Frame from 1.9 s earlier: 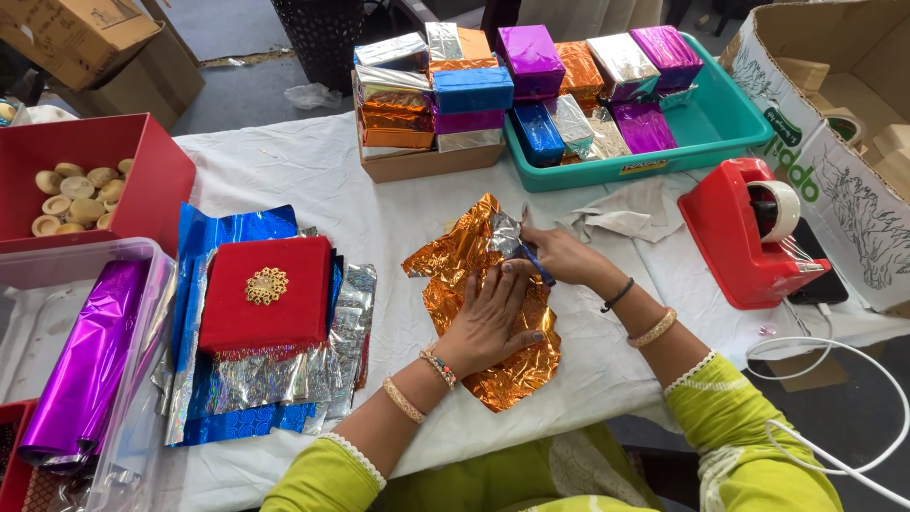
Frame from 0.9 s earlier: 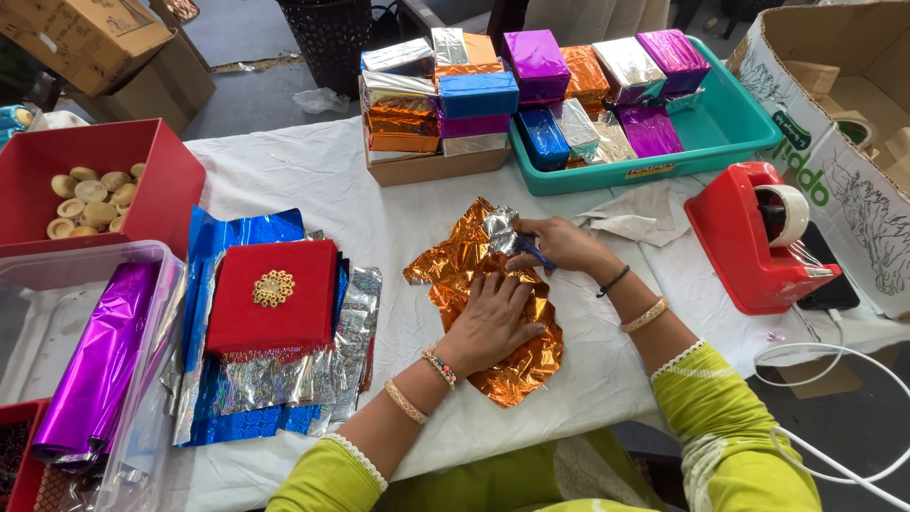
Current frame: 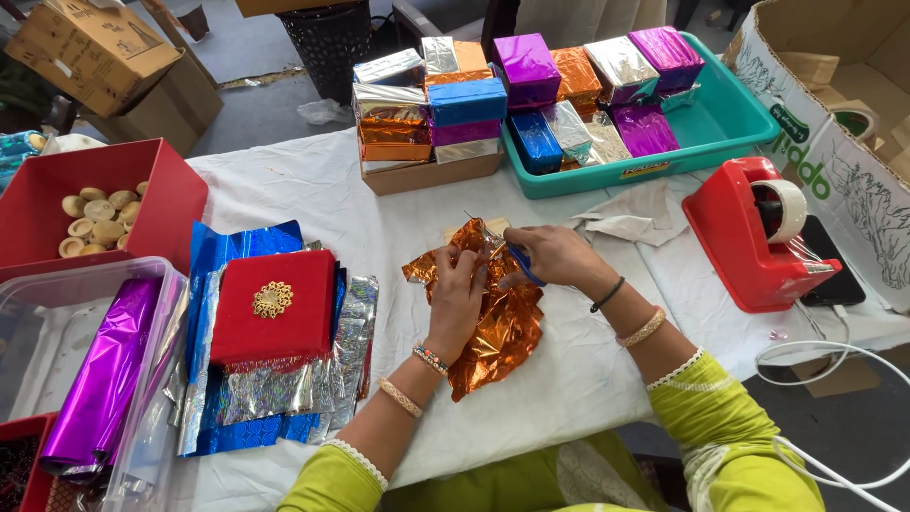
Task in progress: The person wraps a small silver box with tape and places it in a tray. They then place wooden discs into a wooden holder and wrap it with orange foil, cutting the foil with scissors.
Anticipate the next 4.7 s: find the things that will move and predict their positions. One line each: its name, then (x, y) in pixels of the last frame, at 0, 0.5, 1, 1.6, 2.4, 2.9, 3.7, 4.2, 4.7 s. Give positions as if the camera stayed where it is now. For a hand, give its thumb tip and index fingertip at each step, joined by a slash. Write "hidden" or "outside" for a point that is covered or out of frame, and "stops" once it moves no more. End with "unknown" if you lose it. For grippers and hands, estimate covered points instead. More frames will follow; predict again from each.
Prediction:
orange foil sheet: (479, 304) (488, 313) (488, 309) (488, 309) (489, 309) (489, 310) (497, 309) (500, 310) (506, 314)
blue-handled scissors: (513, 253) (540, 248) (544, 255) (523, 257) (516, 250) (515, 247) (583, 246) (573, 256) (573, 256)
left hand: (484, 267)/(477, 260) (475, 263)/(470, 251) (467, 261)/(466, 249) (467, 260)/(464, 244) (469, 262)/(469, 253) (468, 263)/(466, 250) (438, 254)/(438, 250) (461, 267)/(460, 262) (476, 241)/(480, 232)
right hand: (501, 288)/(513, 247) (525, 280)/(533, 234) (532, 293)/(541, 250) (505, 288)/(528, 257) (497, 278)/(523, 247) (496, 275)/(520, 242) (572, 281)/(590, 236) (563, 246)/(571, 231) (493, 280)/(491, 249)

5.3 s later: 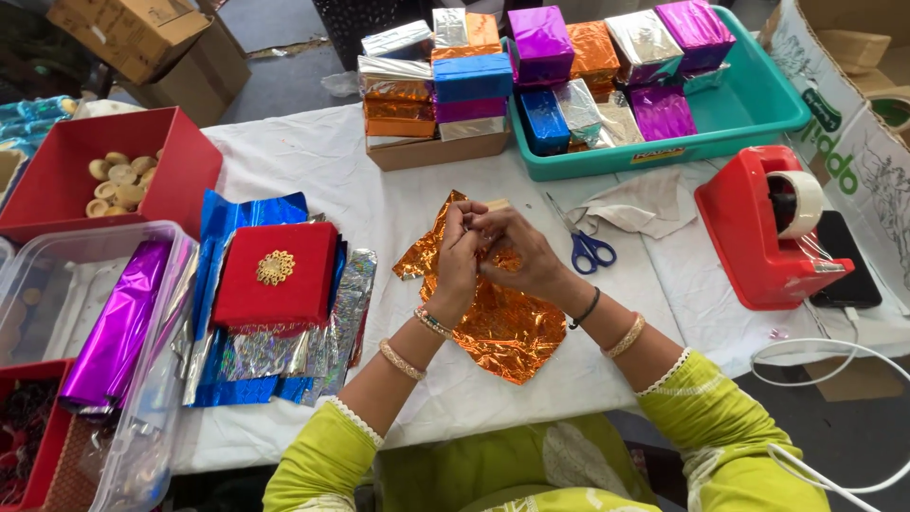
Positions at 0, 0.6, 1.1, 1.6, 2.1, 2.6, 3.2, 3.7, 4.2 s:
orange foil sheet: (491, 302) (485, 309) (476, 314) stops
small orange foil scrap: (476, 235) (470, 262) outside outside hidden hidden hidden hidden hidden
left hand: (478, 230)/(483, 211) (467, 274)/(473, 256) outside outside outside outside outside outside outside
right hand: (481, 264)/(477, 224) (492, 265)/(494, 236) (478, 319)/(470, 304) (478, 318)/(470, 302) (480, 319)/(471, 305) (482, 319)/(474, 307) (492, 316)/(479, 294) (484, 315)/(472, 295) (485, 315)/(471, 297)

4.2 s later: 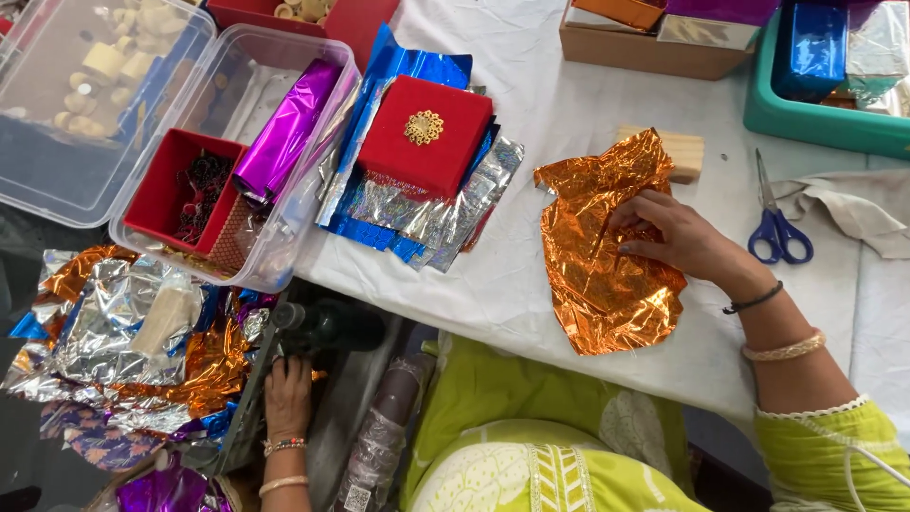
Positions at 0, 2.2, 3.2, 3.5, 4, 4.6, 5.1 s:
orange foil sheet: (609, 245) (609, 245) (637, 222) (645, 220) (647, 214) (653, 231) (653, 240)
right hand: (623, 250)/(616, 225) (665, 218)/(683, 191) (725, 168)/(719, 139) (738, 156)/(732, 137) (741, 153)/(742, 126) (758, 157)/(759, 123) (677, 178)/(678, 145)

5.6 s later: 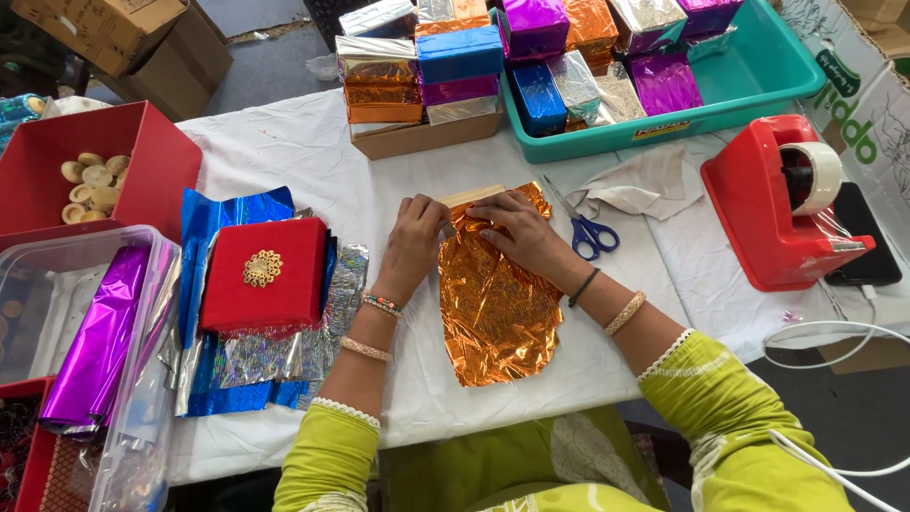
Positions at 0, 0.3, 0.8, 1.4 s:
left hand: (444, 225)/(445, 216) (422, 214)/(427, 206) (435, 220)/(445, 212) (438, 215)/(430, 196)
right hand: (483, 235)/(470, 212) (483, 234)/(469, 210) (481, 234)/(469, 210) (463, 201)/(455, 178)

